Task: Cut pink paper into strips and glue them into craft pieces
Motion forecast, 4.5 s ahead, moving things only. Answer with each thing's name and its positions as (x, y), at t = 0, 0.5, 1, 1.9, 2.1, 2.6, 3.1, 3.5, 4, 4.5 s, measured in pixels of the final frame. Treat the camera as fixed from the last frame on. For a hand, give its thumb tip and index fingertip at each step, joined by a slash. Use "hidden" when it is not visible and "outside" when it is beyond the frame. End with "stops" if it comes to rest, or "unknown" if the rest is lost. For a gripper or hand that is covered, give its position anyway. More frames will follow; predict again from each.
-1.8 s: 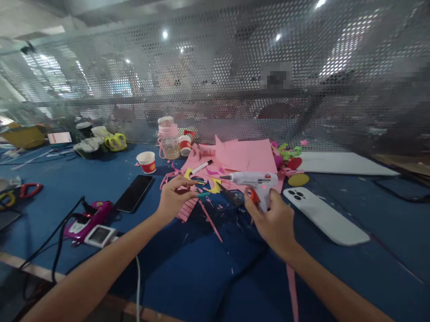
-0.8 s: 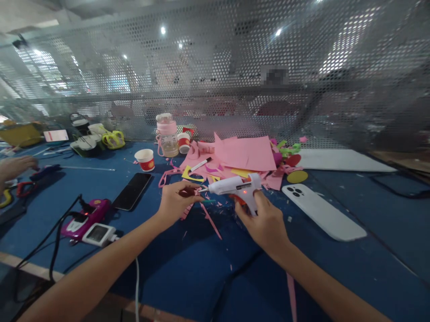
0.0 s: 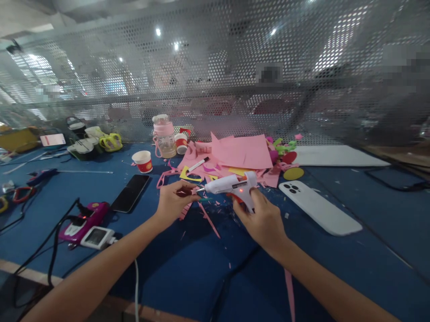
white hot glue gun: (236, 188) (258, 171) (261, 180) (267, 187) stops
narrow pink paper strip: (209, 220) (209, 220) (209, 220) (216, 198) (212, 204) (210, 207) stops
narrow pink paper strip: (195, 191) (193, 186) (186, 181) (187, 184) (192, 190) (194, 194) (194, 195) (194, 195) (195, 196) (197, 199)
left hand: (203, 198)/(197, 187) (196, 190)/(193, 182) (191, 184)/(191, 175) (193, 189)/(192, 180) (196, 199)/(196, 188) (199, 203)/(198, 191) (200, 203)/(198, 191) (199, 203)/(199, 191) (200, 205)/(199, 193) (204, 209)/(202, 197)
right hand: (236, 196)/(241, 195) (251, 183)/(263, 182) (254, 180)/(275, 178) (217, 198)/(220, 206) (217, 207)/(220, 214) (215, 212)/(219, 221) (215, 212)/(218, 220) (214, 212)/(216, 219) (211, 217)/(211, 202) (212, 218)/(204, 202)

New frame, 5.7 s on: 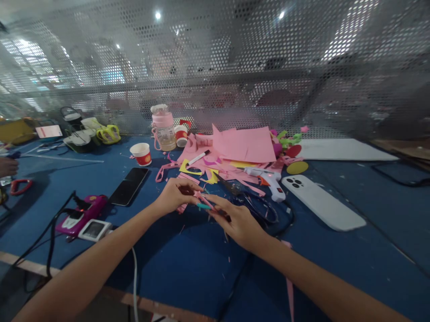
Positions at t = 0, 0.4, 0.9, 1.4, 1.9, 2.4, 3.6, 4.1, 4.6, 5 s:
narrow pink paper strip: (197, 194) (197, 193) (198, 194) (198, 194) (198, 194) (198, 193) (198, 192) (196, 184) (191, 187) (190, 189)
left hand: (203, 204)/(201, 192) (203, 204)/(202, 191) (203, 204)/(202, 191) (203, 203)/(202, 191) (203, 204)/(202, 192) (204, 203)/(203, 191) (204, 202)/(202, 190) (202, 195)/(198, 177) (202, 195)/(206, 177) (201, 192)/(208, 185)
right hand: (212, 212)/(202, 196) (212, 211)/(202, 196) (213, 211)/(203, 194) (213, 211)/(200, 194) (213, 210)/(202, 194) (213, 210)/(202, 193) (212, 211)/(210, 189) (211, 208)/(212, 212) (207, 209)/(207, 215) (207, 210)/(207, 216)

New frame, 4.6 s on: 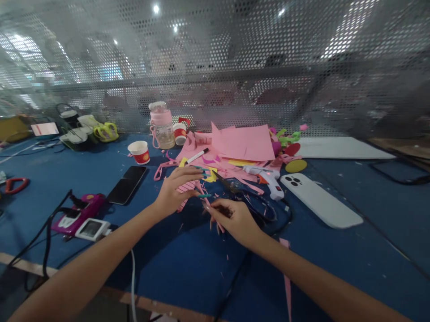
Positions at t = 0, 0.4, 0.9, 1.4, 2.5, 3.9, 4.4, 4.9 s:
narrow pink paper strip: (209, 207) (209, 207) (209, 206) (209, 204) (200, 200) hidden hidden hidden
narrow pink paper strip: (189, 185) (189, 187) (188, 185) (202, 181) (189, 178) (192, 185) (201, 197) (158, 156)
left hand: (201, 194)/(204, 176) (199, 191)/(206, 183) (200, 191)/(203, 173) (211, 192)/(209, 192) (199, 182)/(189, 183) (198, 181)/(196, 175) (210, 200)/(198, 177) (166, 156)/(156, 155)
right hand: (205, 207)/(206, 214) (206, 208)/(206, 215) (205, 207)/(206, 215) (203, 201)/(205, 205) (196, 205)/(196, 211) (215, 189)/(212, 188) (210, 194)/(203, 188) (239, 175)/(236, 172)

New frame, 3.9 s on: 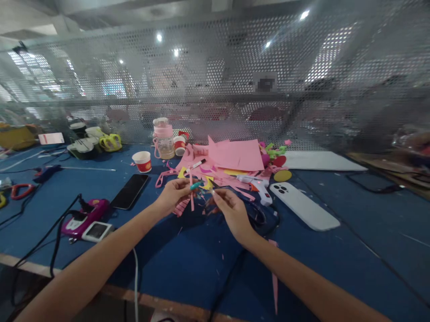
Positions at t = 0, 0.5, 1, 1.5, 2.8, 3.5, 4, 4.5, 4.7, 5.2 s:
narrow pink paper strip: hidden hidden hidden hidden (213, 194) (222, 183) (216, 191) (222, 188) (216, 198) (209, 195)
narrow pink paper strip: (191, 191) (200, 201) (162, 164) (193, 197) hidden (182, 165) (187, 178) (187, 190) (186, 183) (192, 183)
left hand: (197, 187)/(196, 182) (208, 204)/(197, 184) (169, 165)/(160, 163) (200, 193)/(190, 185) (170, 181)/(164, 166) (183, 174)/(179, 172) (193, 182)/(185, 178) (192, 191)/(192, 188) (189, 181)/(184, 177) (195, 186)/(188, 176)
right hand: (212, 194)/(210, 194) (207, 198)/(201, 193) (234, 182)/(231, 180) (231, 183)/(229, 187) (206, 198)/(203, 207) (216, 191)/(213, 200) (210, 193)/(212, 203) (216, 191)/(218, 203) (214, 196)/(217, 211) (210, 199)/(215, 201)

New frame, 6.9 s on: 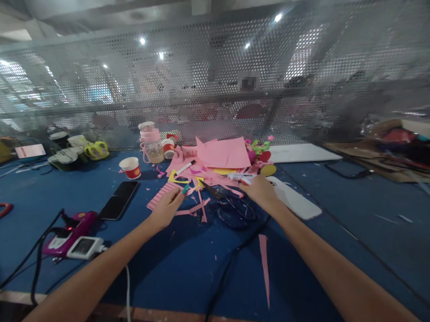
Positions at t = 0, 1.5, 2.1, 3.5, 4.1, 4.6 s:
white hot glue gun: (243, 180) (226, 176) (227, 175) (224, 178) (221, 185) (221, 185)
narrow pink paper strip: (193, 209) (189, 210) (185, 200) (191, 226) (203, 240) (202, 245)
left hand: (186, 192)/(183, 201) (185, 193)/(183, 196) (193, 204)/(184, 192) (177, 184)/(179, 191) (186, 195)/(175, 203) (188, 198)/(175, 205)
right hand: (235, 182)/(242, 183) (220, 185)/(231, 193) (221, 184)/(231, 191) (219, 189)/(232, 193) (215, 195)/(226, 196) (217, 195)/(226, 197)

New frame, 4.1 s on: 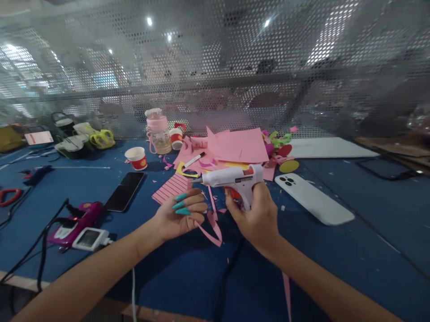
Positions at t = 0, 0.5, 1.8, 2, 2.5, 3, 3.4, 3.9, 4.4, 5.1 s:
white hot glue gun: (239, 181) (238, 181) (239, 180) (244, 174) (257, 176) (268, 183) stops
narrow pink paper strip: (213, 204) (213, 204) (213, 204) (213, 204) (213, 204) (214, 192) (217, 190) (211, 195) (205, 200) (204, 198)
narrow pink paper strip: (214, 240) (213, 246) (211, 246) (208, 241) (192, 186) (189, 185) (187, 182) (189, 184) (187, 179) (188, 179)
left hand: (195, 190)/(183, 198) (198, 193)/(183, 200) (196, 191)/(180, 199) (194, 188)/(179, 195) (176, 174)/(176, 186) (184, 185)/(185, 193) (181, 181)/(179, 193) (184, 182)/(182, 193) (188, 187)/(187, 194) (189, 186)/(186, 192)
right hand: (229, 192)/(241, 193) (231, 191)/(241, 194) (235, 191)/(243, 195) (236, 184)/(248, 183) (254, 177)/(277, 174) (216, 201)/(216, 200) (215, 190)/(217, 193) (205, 197)/(211, 201) (199, 203)/(206, 208) (200, 206)/(207, 210)

